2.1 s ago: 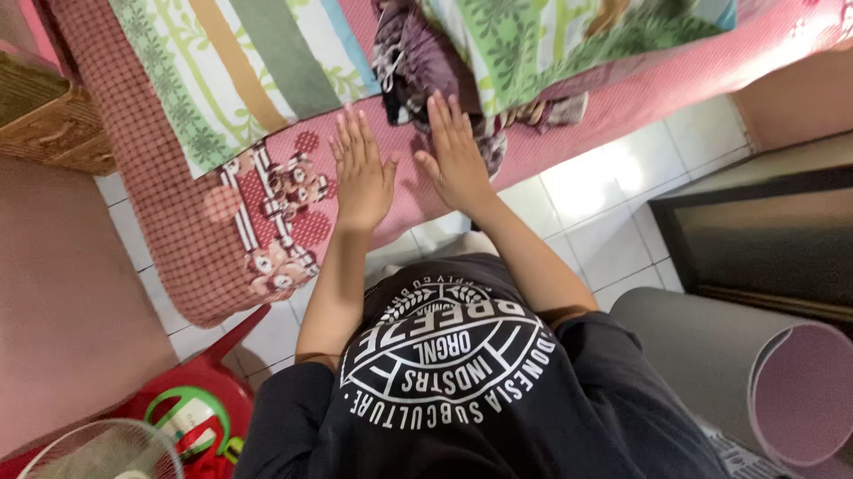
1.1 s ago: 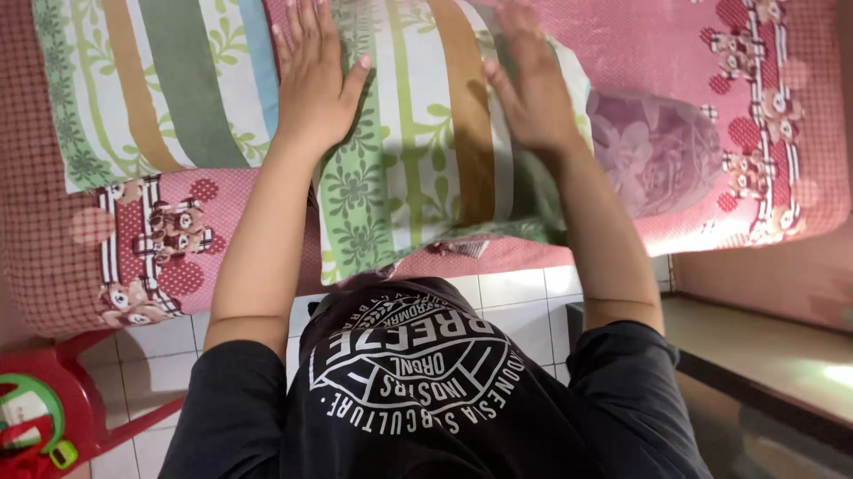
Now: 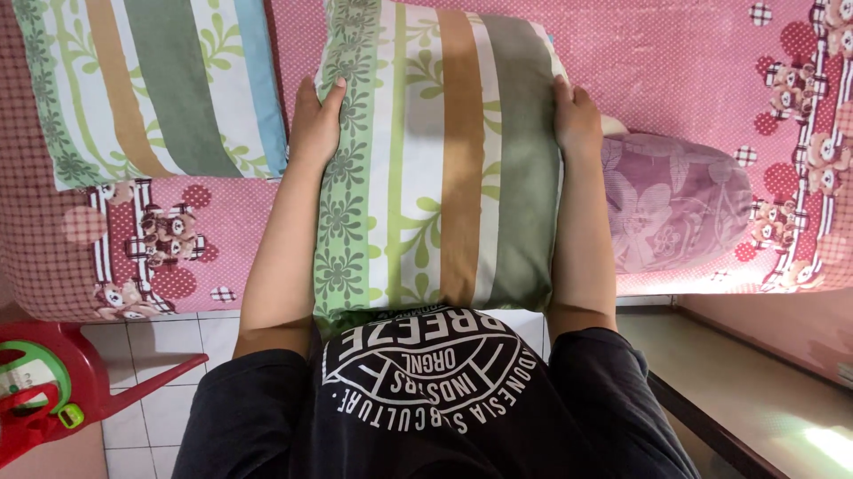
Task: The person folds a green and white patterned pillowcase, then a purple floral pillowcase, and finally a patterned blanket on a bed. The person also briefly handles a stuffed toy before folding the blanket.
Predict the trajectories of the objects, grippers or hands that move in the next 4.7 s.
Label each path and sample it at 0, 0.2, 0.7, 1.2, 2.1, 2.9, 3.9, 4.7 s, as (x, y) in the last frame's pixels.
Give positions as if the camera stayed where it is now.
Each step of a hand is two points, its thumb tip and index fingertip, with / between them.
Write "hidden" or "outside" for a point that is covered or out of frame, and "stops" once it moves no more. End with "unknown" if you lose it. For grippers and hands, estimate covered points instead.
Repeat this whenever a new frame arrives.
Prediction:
green and white striped pillow: (440, 160) (442, 160) (449, 158) (441, 166) (165, 184) (111, 103) (146, 26) (161, 81)
left hand: (338, 79)/(306, 75) (340, 87)/(316, 102) (352, 112)/(341, 90) (321, 156)/(282, 102) outside outside outside (68, 102)/(13, 68)
right hand: (560, 76)/(559, 102) (574, 89)/(562, 132) (565, 109)/(555, 107) (571, 141)/(563, 123) (124, 165)/(150, 130) (66, 47)/(99, 49) outside (189, 114)/(208, 76)

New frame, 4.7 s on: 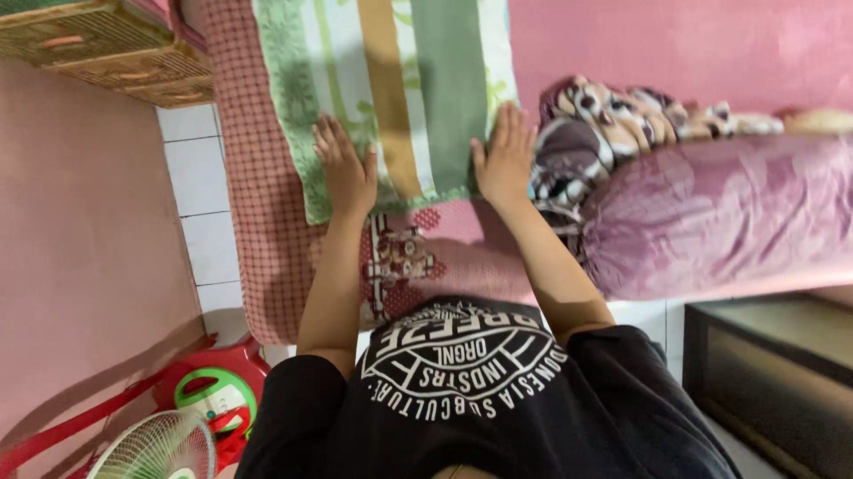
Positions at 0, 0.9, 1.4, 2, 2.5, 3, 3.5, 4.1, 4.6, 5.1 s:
purple floral bolster: (733, 216) (733, 216) (733, 216) (733, 216) (733, 216) (769, 214) (755, 206) (725, 196) (772, 203) (736, 154)
left hand: (371, 143)/(332, 118) (581, 264)/(561, 222) (728, 330)/(732, 287) (785, 353)/(786, 303) (791, 274)/(805, 226) (809, 257)/(815, 201) (822, 234)/(814, 183) (790, 202)/(801, 172) outside (841, 189)/(828, 176)
right hand: (472, 144)/(504, 107) (611, 278)/(640, 241) (757, 352)/(782, 316) (792, 358)/(811, 330) (789, 275)/(840, 260) (813, 240)/outside (836, 209)/outside outside outside outside

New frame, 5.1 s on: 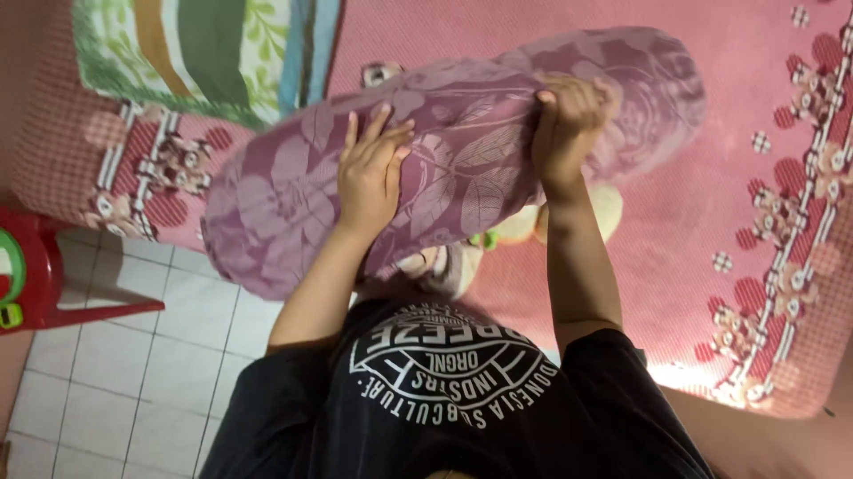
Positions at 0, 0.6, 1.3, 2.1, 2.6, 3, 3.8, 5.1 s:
purple floral bolster: (453, 153) (360, 59) (318, 178) stops
patterned fleece blanket: (433, 266) (433, 266) (433, 266) (401, 218) (406, 205) (406, 198) (481, 216) (522, 202)
left hand: (403, 146)/(413, 141) (335, 24)/outside (419, 167)/(418, 135) (364, 228)/(303, 227) (378, 218)/(338, 206) (380, 222)/(358, 200) (466, 259)/(452, 236) (509, 259)/(485, 232)
right hand: (553, 90)/(537, 99) outside (419, 181)/(430, 145) (407, 206)/(453, 167) (406, 207)/(453, 174) (426, 202)/(439, 183) (528, 229)/(546, 215) (533, 245)/(573, 219)

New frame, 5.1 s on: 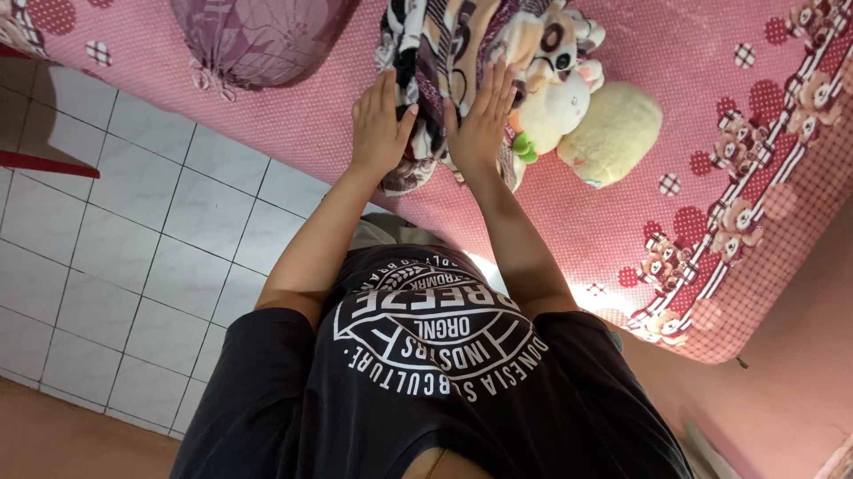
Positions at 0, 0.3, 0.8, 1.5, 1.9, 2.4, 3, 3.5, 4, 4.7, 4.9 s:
purple floral bolster: (260, 33) (260, 33) (260, 33) (260, 33) (260, 33) outside outside outside outside outside outside
patterned fleece blanket: (460, 73) (490, 59) stops
left hand: (414, 106)/(393, 71) (384, 101)/(355, 53) (274, 80)/(243, 29) (256, 33)/outside outside outside outside outside outside outside outside
right hand: (446, 96)/(491, 64) (400, 92)/(430, 48) (285, 60)/(308, 10) (270, 21)/outside outside outside outside outside unknown

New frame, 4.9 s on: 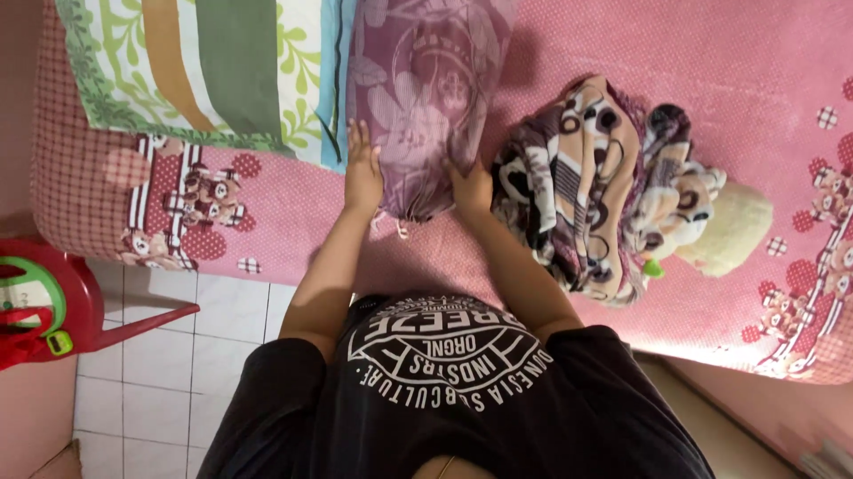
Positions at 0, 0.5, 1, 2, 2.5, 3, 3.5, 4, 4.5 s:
purple floral bolster: (424, 82) (414, 150) stops
white bunny plush toy: (677, 237) (677, 237) (677, 237) (677, 237) (677, 237) (677, 237) (671, 227) (654, 212) (676, 212)
left hand: (377, 145)/(361, 118) (403, 190)/(373, 158) (440, 249)/(415, 211) (475, 379)/(462, 335) (571, 348)/(568, 303) (683, 288)/(711, 254) (671, 242)/(673, 203) (651, 240)/(631, 188) (669, 240)/(668, 191)
right hand: (443, 158)/(473, 150) (446, 193)/(471, 164) (464, 233)/(490, 210) (515, 361)/(541, 335) (602, 331)/(629, 311) (679, 283)/(710, 267) (658, 247)/(707, 217) (642, 244)/(692, 206) (662, 242)/(704, 209)

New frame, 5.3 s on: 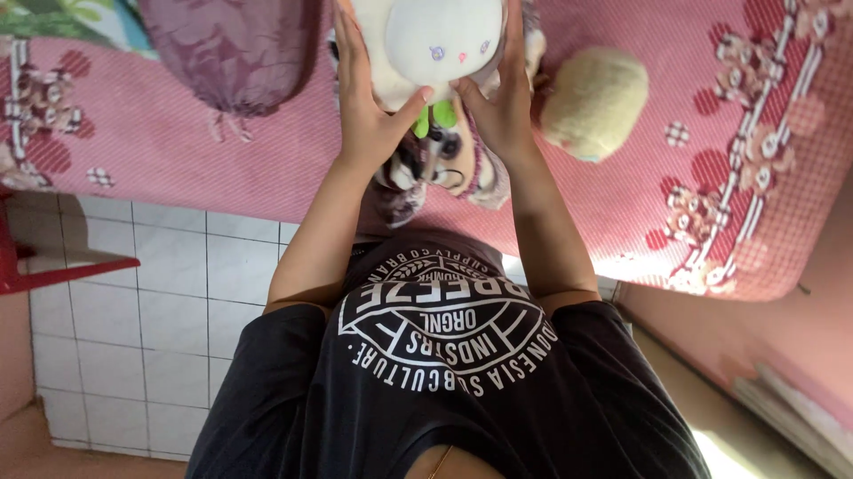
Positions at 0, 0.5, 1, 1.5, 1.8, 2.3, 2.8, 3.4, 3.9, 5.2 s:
white bunny plush toy: (429, 43) outside outside outside outside outside outside outside stops
left hand: (431, 85)/(342, 13) (243, 36)/outside outside outside outside outside outside outside (302, 56)/outside (574, 100)/(551, 81)
right hand: (449, 76)/outside (267, 20)/outside outside outside outside outside outside outside (307, 52)/outside (614, 131)/(636, 131)

